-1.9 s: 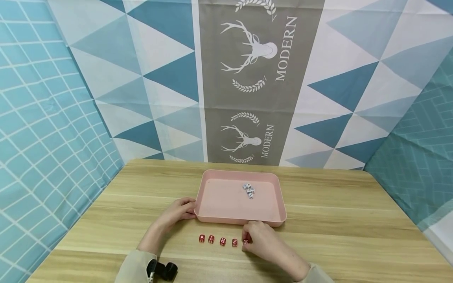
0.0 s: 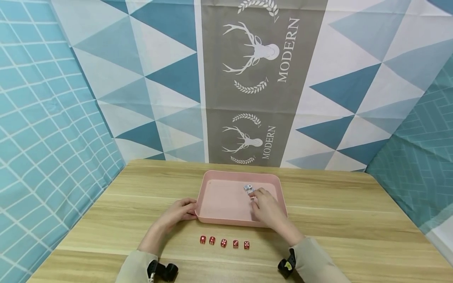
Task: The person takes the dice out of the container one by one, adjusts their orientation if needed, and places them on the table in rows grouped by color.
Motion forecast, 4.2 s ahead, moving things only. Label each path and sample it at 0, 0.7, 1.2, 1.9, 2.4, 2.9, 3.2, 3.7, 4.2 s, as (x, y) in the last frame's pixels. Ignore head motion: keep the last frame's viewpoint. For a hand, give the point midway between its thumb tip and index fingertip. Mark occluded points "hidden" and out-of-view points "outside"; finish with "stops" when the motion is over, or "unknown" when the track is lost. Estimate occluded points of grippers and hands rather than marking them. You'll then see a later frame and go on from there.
white die: (253, 197) hidden hidden (253, 205) (250, 208) (239, 210) (229, 214) (212, 233) (202, 247)
right hand: (247, 200) (245, 202) (245, 204) (247, 208) (246, 208) (233, 211) (223, 215) (204, 236) (195, 251)

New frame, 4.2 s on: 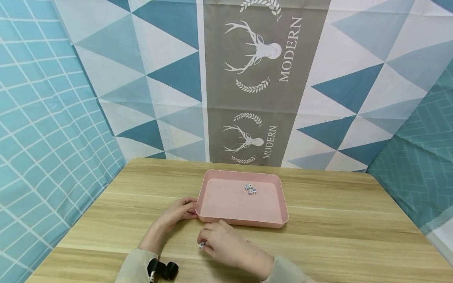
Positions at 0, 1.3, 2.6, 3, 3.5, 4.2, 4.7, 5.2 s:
white die: (202, 246) (198, 258) stops
white die: (254, 191) (254, 191) hidden (253, 191) (253, 193) (253, 194) (252, 197) (248, 200)
right hand: (195, 250) (193, 255) (244, 194) (247, 193) (247, 195) (248, 195) (247, 196) (241, 198)

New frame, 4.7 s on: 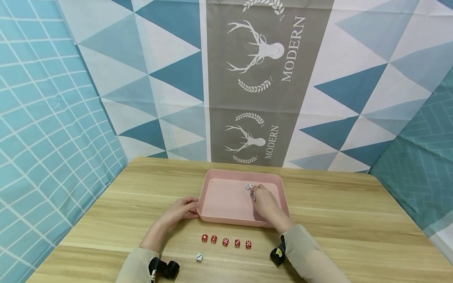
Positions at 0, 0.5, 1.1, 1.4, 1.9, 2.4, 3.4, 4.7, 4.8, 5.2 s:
white die: (254, 197) (249, 200) (239, 207) (233, 213) (222, 227) (216, 241) (213, 257) (210, 262) stops
right hand: (249, 196) (242, 198) (231, 210) (224, 216) (212, 232) (206, 245) (207, 261) (206, 259) (210, 250) (223, 228)

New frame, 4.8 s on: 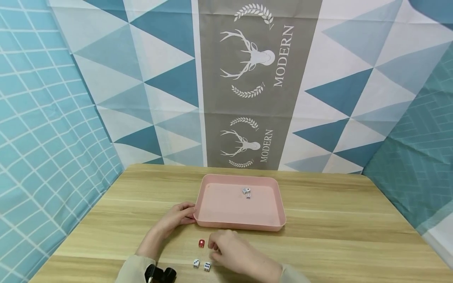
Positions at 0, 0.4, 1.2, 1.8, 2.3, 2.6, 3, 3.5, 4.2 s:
white die: (248, 197) (248, 197) (248, 197) (248, 197) (250, 202) (251, 205) (249, 206) (244, 210) (233, 225)
right hand: (206, 254) (219, 232) (240, 199) (242, 198) (243, 203) (247, 208) (242, 208) (238, 212) (227, 227)

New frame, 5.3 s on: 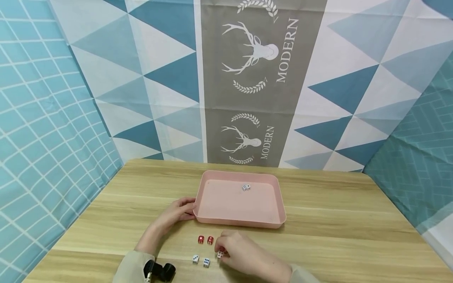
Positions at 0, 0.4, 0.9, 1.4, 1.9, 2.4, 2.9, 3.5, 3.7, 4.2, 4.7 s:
white die: (248, 187) (248, 187) (248, 187) (248, 187) (248, 187) hidden hidden (248, 191) (251, 195) (252, 199) (250, 202)
right hand: (213, 259) (212, 265) (212, 264) (226, 229) (237, 209) (239, 194) (242, 193) (244, 195) (245, 195) (247, 202) (245, 204)

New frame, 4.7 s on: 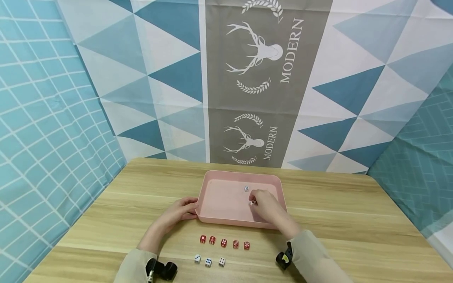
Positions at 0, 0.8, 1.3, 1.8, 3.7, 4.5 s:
white die: (253, 203) (250, 210) (246, 221) (241, 234) hidden (236, 262)
right hand: (247, 204) (244, 212) (239, 224) (235, 236) (228, 261) (242, 209)

